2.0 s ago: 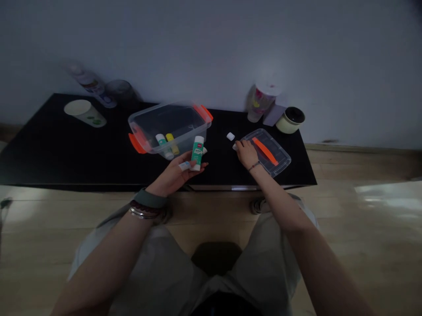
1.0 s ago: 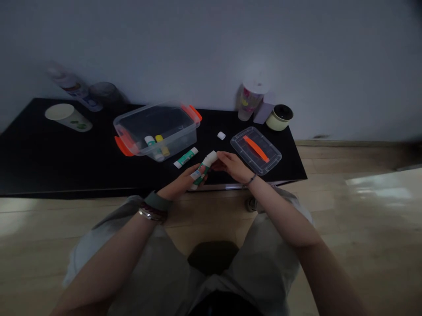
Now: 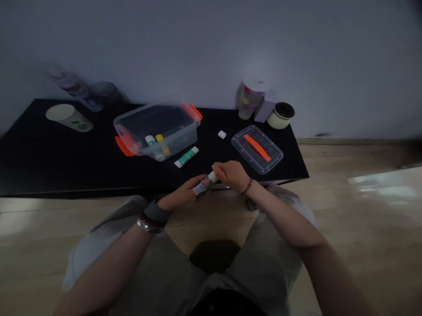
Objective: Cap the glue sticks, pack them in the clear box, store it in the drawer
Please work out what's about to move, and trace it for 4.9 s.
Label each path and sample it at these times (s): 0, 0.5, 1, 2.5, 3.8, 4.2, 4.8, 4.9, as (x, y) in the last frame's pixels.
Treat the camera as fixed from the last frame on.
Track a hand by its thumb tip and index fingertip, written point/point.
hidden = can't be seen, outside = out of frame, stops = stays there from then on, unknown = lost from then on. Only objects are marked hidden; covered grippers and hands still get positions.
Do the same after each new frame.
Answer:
green and white glue stick: (205, 184) (205, 182) (204, 177) (202, 177) hidden hidden hidden (168, 140)
white glue stick cap: (214, 176) (211, 176) (209, 171) hidden (172, 128) (169, 130) (165, 131) (164, 132)
left hand: (211, 181)/(210, 190) (210, 184)/(207, 184) (209, 181)/(205, 177) (206, 182)/(203, 177) (180, 136)/(168, 129) (179, 133)/(168, 129) (191, 125)/(191, 119) (201, 143)/(205, 136)

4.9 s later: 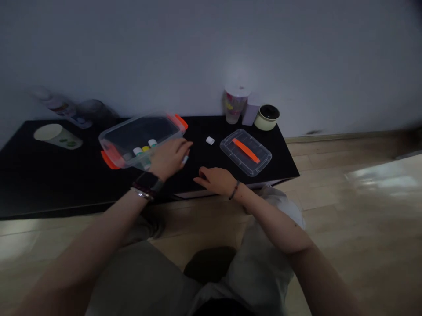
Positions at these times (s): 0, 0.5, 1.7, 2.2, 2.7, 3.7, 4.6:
green and white glue stick: (176, 166) (180, 165) (171, 171) (172, 172) (170, 174) (179, 178) (178, 182)
white glue stick cap: (210, 140) (210, 140) (209, 139) (208, 143) (211, 147) (195, 162) (190, 168)
left hand: (186, 151)/(190, 144) (183, 163)/(182, 154) (177, 169)/(176, 164) (177, 172)/(177, 167) (175, 174)/(174, 168) (187, 173)/(191, 173) (185, 175)/(189, 181)
right hand: (193, 180)/(200, 178) (198, 181)/(204, 180) (211, 150)/(206, 139) (206, 147)/(205, 145) (208, 154)/(207, 149) (191, 164)/(200, 160) (186, 173)/(191, 166)

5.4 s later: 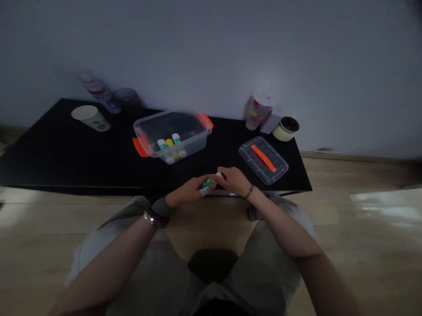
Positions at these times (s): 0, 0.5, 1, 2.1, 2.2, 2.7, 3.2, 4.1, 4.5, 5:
green and white glue stick: (207, 184) (207, 183) (212, 186) (211, 187) (210, 187) (206, 190) (208, 187) (205, 190) (211, 184) (223, 159)
white glue stick cap: (218, 176) (218, 176) hidden hidden hidden hidden hidden (216, 183) (221, 177) (238, 152)
left hand: (217, 187)/(217, 185) (210, 188)/(209, 179) (210, 190)/(209, 184) (214, 192)/(212, 183) (214, 192)/(212, 184) (217, 195)/(215, 196) (211, 192)/(210, 185) (209, 193)/(207, 187) (206, 181)/(204, 165) (178, 160)/(175, 148)

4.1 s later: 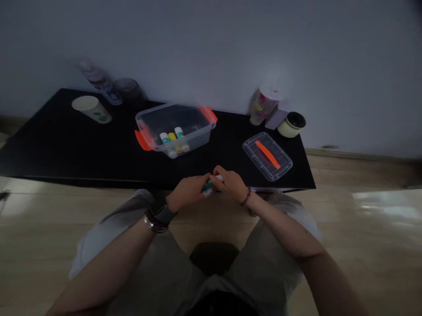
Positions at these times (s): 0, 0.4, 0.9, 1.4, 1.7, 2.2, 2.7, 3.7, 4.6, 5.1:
green and white glue stick: (181, 139) (181, 139) (181, 139) (203, 155) (216, 163) (229, 170) (225, 165) stops
green and white glue stick: (208, 185) (215, 179) (228, 154) (236, 138) (226, 152) (238, 172) (236, 170) (236, 163) stops
white glue stick cap: (178, 131) (178, 131) (178, 131) (203, 146) (216, 154) (221, 155) (227, 156) stops
white glue stick cap: (220, 179) (225, 173) (243, 148) (249, 132) (227, 142) hidden hidden (235, 155) stops
clear box with orange latches: (176, 129) (176, 129) (177, 132) (202, 145) (215, 154) (222, 157) (222, 157) (221, 154) (221, 155) (224, 156)
clear lid with orange handle: (268, 155) (268, 155) (268, 155) (268, 155) (268, 155) (268, 155) (268, 155) (269, 154) (269, 144) (248, 136)
left hand: (212, 189)/(210, 183) (210, 176)/(208, 160) (182, 154)/(178, 142) (199, 168)/(193, 162) (207, 178)/(203, 172) (211, 182)/(210, 178) (212, 181)/(209, 177) (214, 176)/(208, 172) (214, 177)/(209, 174) (204, 169)/(207, 154)
right hand: (210, 177)/(213, 178) (215, 172)/(221, 172) (237, 149)/(240, 140) (245, 135)/(244, 122) (228, 145)/(223, 136) (231, 158)/(231, 155) (229, 154)/(228, 150) (256, 159)/(254, 153) (268, 156)/(268, 150) (252, 156)/(246, 144)

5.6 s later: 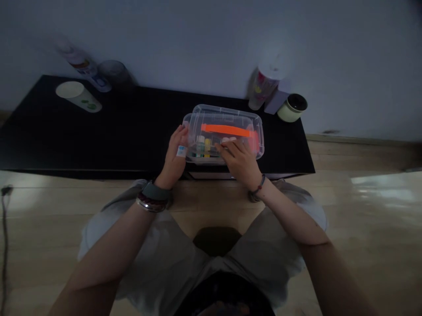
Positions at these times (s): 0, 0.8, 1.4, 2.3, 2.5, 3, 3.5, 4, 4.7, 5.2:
left hand: (184, 142)/(190, 128) (185, 147)/(185, 129) (194, 151)/(189, 130) (196, 148)/(199, 130) (199, 145)/(199, 125) (192, 136)/(183, 125) (197, 142)/(183, 123) (196, 139)/(185, 120) (199, 138)/(193, 121) (199, 139)/(192, 120)
right hand: (225, 154)/(211, 146) (213, 162)/(204, 153) (214, 164)/(207, 156) (218, 159)/(226, 135) (223, 151)/(231, 129) (249, 137)/(257, 124) (252, 136)/(256, 123) (252, 135)/(257, 123) (251, 133)/(255, 121) (252, 130)/(254, 120)

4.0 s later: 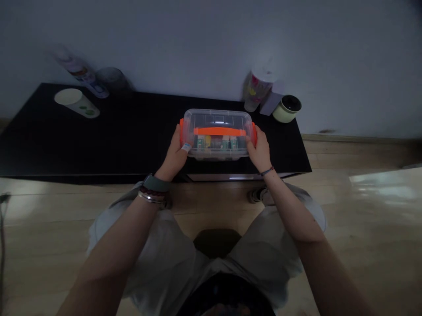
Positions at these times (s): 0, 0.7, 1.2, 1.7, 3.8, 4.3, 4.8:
white drawer: (231, 177) (231, 177) (231, 177) (231, 177) (242, 189) (241, 196) (241, 205)
left hand: (192, 141)/(182, 123) (195, 140)/(189, 123) (196, 142)/(188, 123) (196, 140)/(189, 122) (214, 197)/(221, 186) (211, 207)/(219, 200) (212, 227)/(217, 225)

